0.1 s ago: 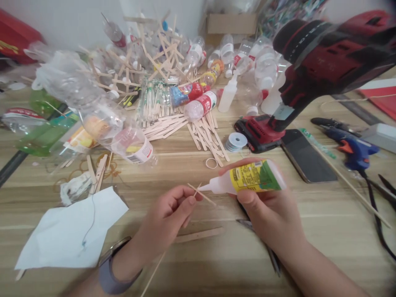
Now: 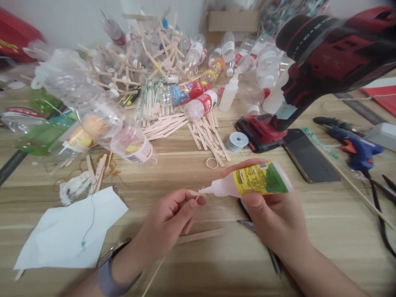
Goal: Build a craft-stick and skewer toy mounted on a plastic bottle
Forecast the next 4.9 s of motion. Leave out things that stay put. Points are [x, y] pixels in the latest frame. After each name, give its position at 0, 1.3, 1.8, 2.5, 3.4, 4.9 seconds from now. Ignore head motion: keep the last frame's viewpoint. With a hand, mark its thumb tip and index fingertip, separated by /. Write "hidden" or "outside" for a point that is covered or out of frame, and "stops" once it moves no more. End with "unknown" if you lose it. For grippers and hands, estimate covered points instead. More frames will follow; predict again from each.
glue bottle with yellow and green label: [254, 180] [266, 203] [274, 208] [268, 212] [267, 214] [274, 215]
left hand: [199, 197]/[204, 205] [201, 201]/[208, 210] [202, 201]/[208, 210] [201, 201]/[207, 212] [202, 201]/[208, 215] [199, 200]/[201, 212]
right hand: [244, 197]/[233, 173] [238, 224]/[248, 184] [243, 226]/[256, 189] [232, 229]/[250, 192] [237, 233]/[251, 193] [243, 237]/[260, 190]

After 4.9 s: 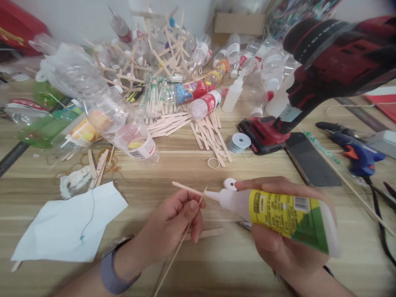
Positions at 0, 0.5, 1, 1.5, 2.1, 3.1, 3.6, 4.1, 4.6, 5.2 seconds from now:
glue bottle with yellow and green label: [280, 213] [279, 210] [278, 202] [275, 201] [279, 201] [280, 172] [327, 171] [278, 168] stops
wooden skewer with craft-stick crosspiece: [200, 203] [199, 203] [200, 204] [199, 204] [202, 204] [198, 202] [195, 194] [190, 194] [186, 189] [195, 198]
flat wooden craft stick: [203, 233] [203, 233] [203, 233] [203, 233] [203, 233] [203, 233] [203, 233] [203, 233] [194, 231] [227, 177]
left hand: [201, 198]/[202, 211] [200, 198]/[200, 214] [201, 199]/[200, 216] [200, 199]/[202, 217] [200, 199]/[200, 215] [199, 200]/[197, 209] [195, 194]/[196, 204] [193, 195]/[193, 204] [187, 189]/[188, 202] [198, 198]/[193, 209]
right hand: [248, 234]/[266, 188] [251, 226]/[265, 187] [259, 231]/[265, 182] [257, 226]/[266, 182] [261, 223]/[265, 181] [288, 176]/[284, 160] [336, 173]/[299, 168] [256, 172]/[266, 167] [209, 239]/[207, 239] [238, 188]/[232, 191]

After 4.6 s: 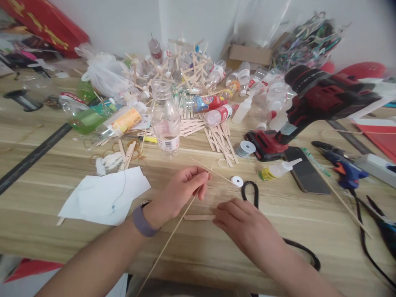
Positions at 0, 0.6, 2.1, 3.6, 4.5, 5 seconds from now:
wooden skewer with craft-stick crosspiece: [209, 173] [215, 180] [225, 197] [226, 205] stops
flat wooden craft stick: [204, 217] [238, 170] [221, 196] [221, 216] [219, 210] [217, 210]
left hand: [209, 172]/[208, 183] [219, 179]/[212, 190] [231, 193]/[223, 206] [236, 205]/[225, 216] [239, 199]/[225, 209] [239, 201]/[224, 212]
right hand: [221, 217]/[218, 218] [250, 172]/[245, 176] [229, 188]/[233, 200] [227, 198]/[233, 214] [226, 196]/[232, 211] [224, 197]/[229, 212]

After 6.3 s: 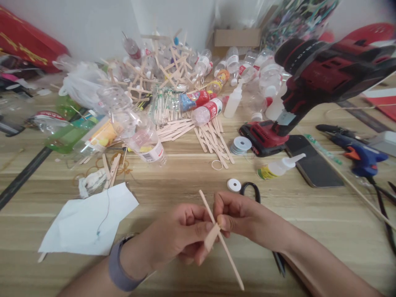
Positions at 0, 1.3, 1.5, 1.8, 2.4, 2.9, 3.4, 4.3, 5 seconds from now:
wooden skewer with craft-stick crosspiece: [216, 226] [210, 209] [209, 209] [203, 204] [206, 212] [209, 218] [204, 204] [207, 208] [207, 212]
flat wooden craft stick: [214, 232] [206, 202] [205, 202] [208, 206] [205, 208] [208, 212] [215, 205] [214, 214] [211, 212]
left hand: [221, 220]/[221, 238] [214, 205]/[204, 220] [214, 204]/[206, 220] [209, 201]/[205, 216] [213, 209]/[208, 219] [210, 215]/[206, 228] [208, 202]/[209, 217] [212, 207]/[208, 224] [214, 211]/[208, 227]
right hand: [215, 220]/[224, 222] [210, 208]/[200, 192] [208, 214]/[199, 196] [206, 208]/[197, 193] [207, 209]/[211, 216] [208, 217]/[211, 226] [210, 200]/[211, 208] [212, 210]/[212, 219] [210, 214]/[213, 223]

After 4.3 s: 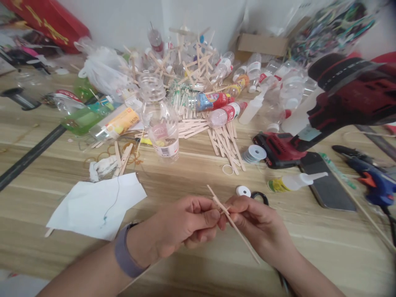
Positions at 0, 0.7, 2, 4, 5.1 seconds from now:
wooden skewer with craft-stick crosspiece: [223, 212] [223, 216] [218, 199] [229, 242] [237, 238]
flat wooden craft stick: [230, 219] [226, 217] [217, 195] [238, 240] [239, 233]
left hand: [231, 212]/[221, 228] [233, 216]/[221, 231] [226, 202]/[212, 214] [239, 239]/[235, 257] [247, 235]/[221, 264]
right hand: [229, 215]/[227, 223] [225, 218]/[227, 228] [232, 209]/[235, 222] [259, 280]/[227, 222] [249, 257]/[227, 213]

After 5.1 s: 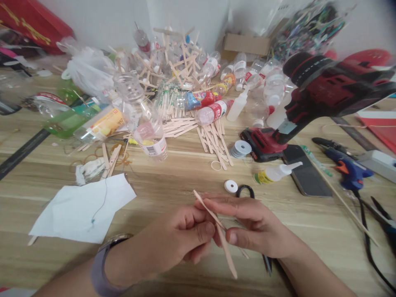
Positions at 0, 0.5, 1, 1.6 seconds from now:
wooden skewer with craft-stick crosspiece: [218, 227] [218, 237] [219, 243] [217, 238]
flat wooden craft stick: [218, 221] [214, 226] [212, 233] [217, 232]
left hand: [226, 222]/[203, 253] [226, 224]/[216, 253] [229, 232]/[213, 258] [224, 232]/[208, 257]
right hand: [226, 242]/[205, 203] [225, 251]/[203, 213] [226, 257]/[202, 221] [235, 245]/[209, 216]

